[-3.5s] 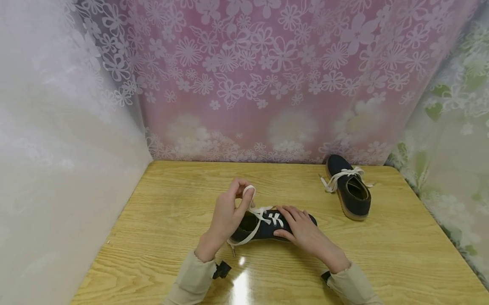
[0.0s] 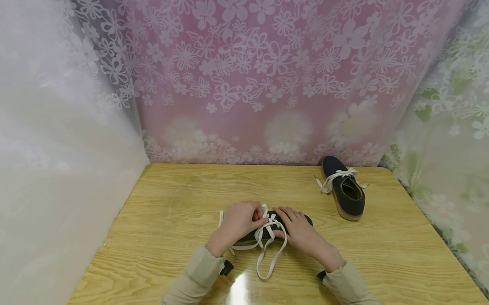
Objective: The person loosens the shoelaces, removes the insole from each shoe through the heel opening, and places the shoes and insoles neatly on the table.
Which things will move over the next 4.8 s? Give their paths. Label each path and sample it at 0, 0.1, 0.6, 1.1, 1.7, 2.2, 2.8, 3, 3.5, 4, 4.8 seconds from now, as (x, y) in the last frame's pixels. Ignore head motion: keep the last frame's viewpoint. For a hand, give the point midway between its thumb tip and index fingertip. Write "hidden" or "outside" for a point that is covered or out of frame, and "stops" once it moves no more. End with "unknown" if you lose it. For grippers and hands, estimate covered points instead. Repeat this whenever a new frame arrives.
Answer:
left hand: (268, 220) (269, 215) (275, 198) (284, 208) (277, 204) (261, 216) (277, 220) (274, 223) (259, 229) (274, 191) (266, 198)

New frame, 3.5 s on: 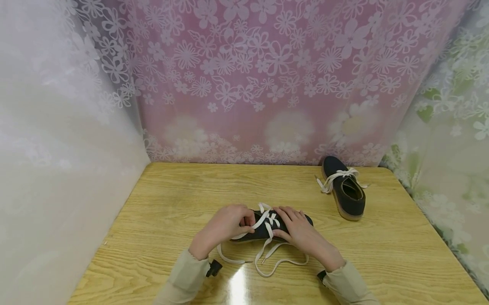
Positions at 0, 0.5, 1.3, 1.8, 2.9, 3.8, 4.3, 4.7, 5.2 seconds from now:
left hand: (259, 228) (275, 191) (266, 197) (266, 199) (248, 217) (254, 214) (238, 205) (247, 207) (254, 224)

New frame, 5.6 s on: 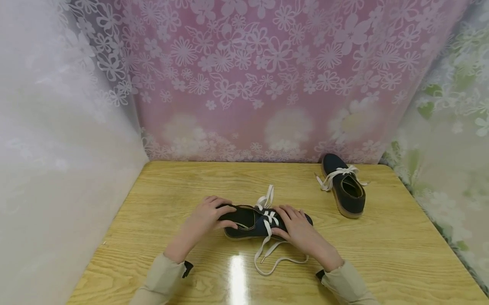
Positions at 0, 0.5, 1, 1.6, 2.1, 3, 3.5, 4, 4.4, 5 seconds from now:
black insole: (239, 216) (236, 217) (235, 217) (232, 216) (229, 215) (206, 195) (197, 186) (191, 199) (194, 205) (190, 198)
left hand: (242, 219) (245, 211) (250, 218) (243, 221) (244, 219) (215, 198) (208, 187) (201, 201) (203, 207) (202, 208)

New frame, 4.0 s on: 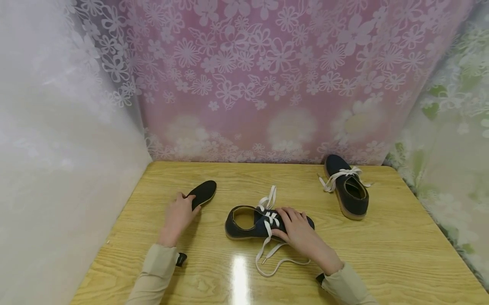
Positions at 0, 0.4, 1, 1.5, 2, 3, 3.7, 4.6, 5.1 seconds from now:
left hand: (203, 202) (205, 207) (204, 208) (204, 200) (225, 191) (270, 208) (265, 210) (256, 224) (255, 212)
right hand: (278, 219) (278, 220) (278, 219) (278, 219) (280, 213) (277, 256) (281, 253) (293, 228) (295, 222)

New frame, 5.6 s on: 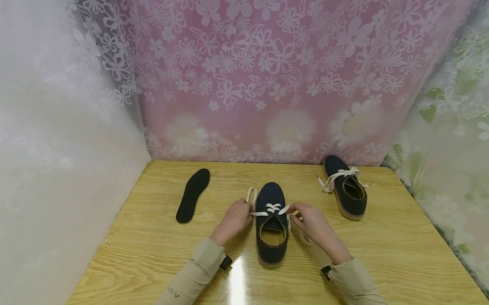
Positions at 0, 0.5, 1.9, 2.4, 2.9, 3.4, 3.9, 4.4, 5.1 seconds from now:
navy sneaker with white laces: (272, 224) (272, 224) (272, 224) (280, 215) (289, 207) (300, 198) (304, 190) (304, 192) (308, 187)
left hand: (257, 215) (259, 202) (271, 229) (281, 219) (292, 210) (303, 201) (307, 192) (303, 191) (289, 194)
right hand: (293, 215) (297, 203) (288, 216) (297, 206) (308, 198) (319, 190) (323, 182) (326, 184) (330, 195)

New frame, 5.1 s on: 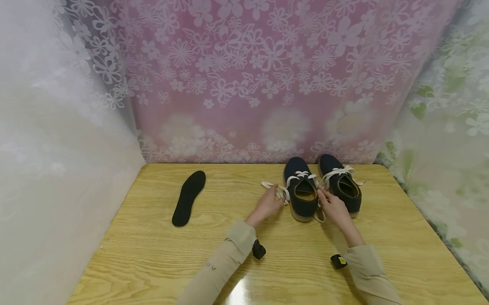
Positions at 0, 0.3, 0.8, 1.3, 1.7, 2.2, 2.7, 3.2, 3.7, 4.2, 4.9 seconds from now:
navy sneaker with white laces: (340, 186) (340, 186) (338, 175) (339, 179) (342, 187) (342, 194) (341, 194) (340, 199) (342, 208) (343, 216) (341, 223)
left hand: (285, 190) (288, 186) (288, 176) (296, 175) (305, 179) (319, 186) (347, 207) (340, 213) (331, 216) (329, 213) (326, 217)
right hand: (324, 188) (330, 182) (342, 179) (340, 187) (337, 194) (339, 188) (341, 175) (343, 181) (346, 191) (349, 196) (348, 205)

